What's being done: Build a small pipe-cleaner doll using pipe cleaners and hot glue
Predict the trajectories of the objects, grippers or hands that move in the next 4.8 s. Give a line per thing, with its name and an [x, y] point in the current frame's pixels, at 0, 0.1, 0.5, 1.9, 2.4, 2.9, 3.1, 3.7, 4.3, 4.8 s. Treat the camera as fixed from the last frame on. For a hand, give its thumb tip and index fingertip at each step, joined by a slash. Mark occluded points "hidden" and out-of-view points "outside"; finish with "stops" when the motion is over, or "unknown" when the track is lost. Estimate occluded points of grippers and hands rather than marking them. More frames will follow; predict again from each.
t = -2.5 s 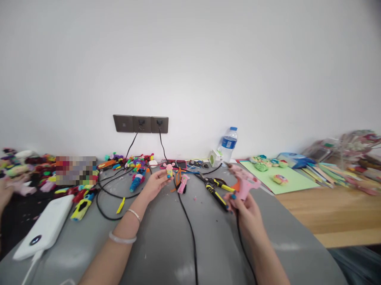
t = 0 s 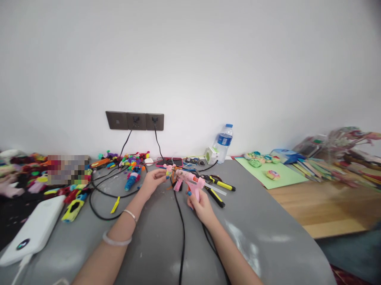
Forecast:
pink hot glue gun: [192, 180] [193, 181] [234, 175] [248, 194] stops
small pink, yellow and blue pipe-cleaner doll: [169, 171] [169, 171] [168, 169] [172, 176] [174, 177] stops
left hand: [169, 177]/[169, 172] [169, 177]/[168, 172] [168, 175]/[168, 172] [174, 180]/[173, 178] [174, 181]/[174, 179] [175, 182]/[175, 181] stops
right hand: [188, 191]/[189, 199] [189, 191]/[188, 196] [231, 181]/[218, 187] [194, 197]/[192, 197] [190, 182]/[189, 184] [183, 174]/[182, 177] [183, 175]/[181, 178] [182, 176]/[180, 179] [183, 175]/[183, 175] [180, 177]/[185, 179]

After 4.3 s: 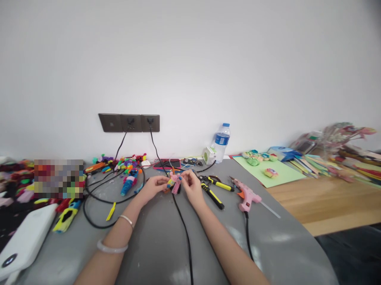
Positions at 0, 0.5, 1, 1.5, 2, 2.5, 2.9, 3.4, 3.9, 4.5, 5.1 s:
small pink, yellow and blue pipe-cleaner doll: [171, 181] [172, 182] [172, 182] [172, 182] [172, 183] [171, 181] [171, 181] [171, 181] [159, 168] [172, 182] [172, 180]
left hand: [172, 186]/[173, 183] [171, 188]/[173, 183] [172, 187]/[173, 184] [172, 187]/[173, 183] [172, 187]/[172, 184] [172, 186]/[173, 183] [171, 185]/[172, 182] [171, 185]/[171, 181] [160, 173]/[159, 170] [172, 185]/[174, 180] [169, 179]/[169, 175]
right hand: [181, 177]/[181, 178] [178, 179]/[183, 181] [178, 180]/[183, 183] [178, 180]/[184, 185] [178, 180]/[184, 186] [184, 176]/[187, 185] [186, 175]/[184, 182] [187, 175]/[184, 180] [182, 175]/[180, 182] [172, 186]/[172, 181] [173, 184]/[173, 181]

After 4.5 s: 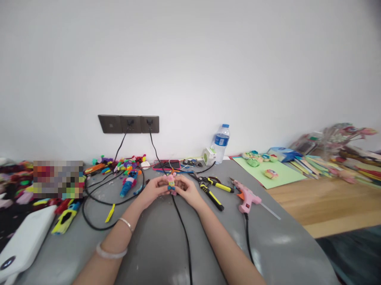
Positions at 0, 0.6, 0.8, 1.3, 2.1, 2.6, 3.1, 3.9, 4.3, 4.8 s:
small pink, yellow and blue pipe-cleaner doll: [171, 183] [171, 182] [171, 182] [171, 182] [171, 182] [171, 182] [175, 177] [176, 175] [173, 174] [151, 163]
left hand: [171, 187]/[173, 181] [168, 180]/[168, 176] [168, 180]/[168, 177] [168, 179]/[166, 174] [168, 179]/[166, 176] [167, 179]/[166, 176] [165, 178]/[165, 175] [176, 183]/[177, 177] [174, 180]/[175, 174] [154, 168]/[151, 164]
right hand: [172, 188]/[171, 182] [172, 185]/[172, 182] [172, 185]/[172, 182] [172, 185]/[172, 183] [172, 185]/[171, 183] [171, 186]/[171, 184] [176, 181]/[176, 179] [179, 179]/[181, 180] [175, 179]/[177, 178] [182, 165]/[180, 167]

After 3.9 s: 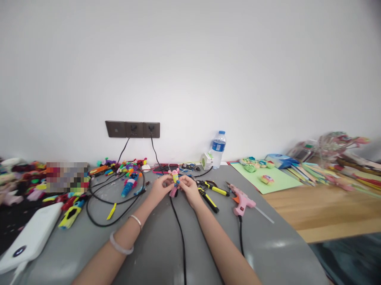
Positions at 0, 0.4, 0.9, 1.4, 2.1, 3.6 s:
small pink, yellow and blue pipe-cleaner doll: [175, 177] [172, 176] [152, 165] [157, 169] [160, 171] [161, 179]
orange pipe cleaner: hidden hidden [167, 183] [167, 183] [173, 175] [171, 173]
left hand: [175, 185]/[176, 180] [173, 182]/[174, 177] [154, 170]/[152, 167] [159, 174]/[157, 172] [163, 176]/[160, 176] [159, 180]/[161, 179]
right hand: [177, 181]/[179, 182] [173, 181]/[176, 181] [181, 168]/[179, 170] [175, 172]/[169, 175] [181, 170]/[184, 167] [183, 168]/[187, 170]

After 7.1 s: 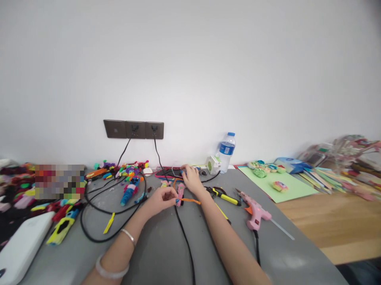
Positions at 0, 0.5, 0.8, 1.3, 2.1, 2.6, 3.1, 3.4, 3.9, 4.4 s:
orange pipe cleaner: [189, 200] [187, 201] [188, 204] [190, 201] [188, 193] [168, 188] [173, 187] [171, 184] stops
left hand: [181, 201]/[177, 202] [180, 201]/[177, 202] [181, 201]/[178, 202] [176, 194]/[174, 197] [173, 188]/[172, 191] [170, 183]/[170, 186] [174, 188]/[173, 188] [170, 183]/[168, 182] [169, 182]/[167, 181] [171, 186]/[171, 184]
right hand: [183, 172]/[180, 170] [170, 175]/[164, 171] [170, 175]/[165, 177] [172, 171]/[165, 168] [175, 164]/[170, 167] [174, 184]/[172, 185] [177, 185]/[175, 185] [177, 185]/[172, 185] [173, 188]/[171, 188] [174, 187]/[174, 189]

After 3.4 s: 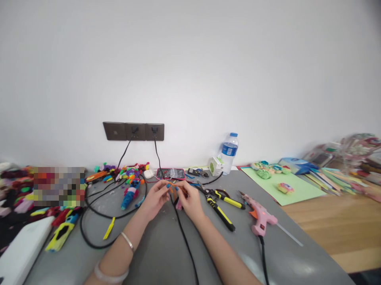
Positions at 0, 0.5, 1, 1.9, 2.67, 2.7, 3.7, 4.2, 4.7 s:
orange pipe cleaner: [172, 188] [171, 186] [172, 188] [173, 187] [170, 184] [170, 184] [180, 189] [179, 190] [177, 191]
left hand: [171, 186]/[169, 185] [170, 186]/[168, 184] [172, 189]/[172, 187] [174, 190]/[173, 189] [167, 183]/[167, 183] [167, 184]/[167, 182] [179, 195]/[173, 192] [179, 196]/[176, 194] [176, 192]/[175, 191]
right hand: [178, 188]/[173, 188] [174, 191]/[172, 191] [175, 190]/[175, 192] [176, 190]/[177, 193] [177, 191]/[175, 197] [176, 191]/[175, 197] [185, 184]/[185, 187] [181, 186]/[182, 184] [178, 189]/[178, 187]

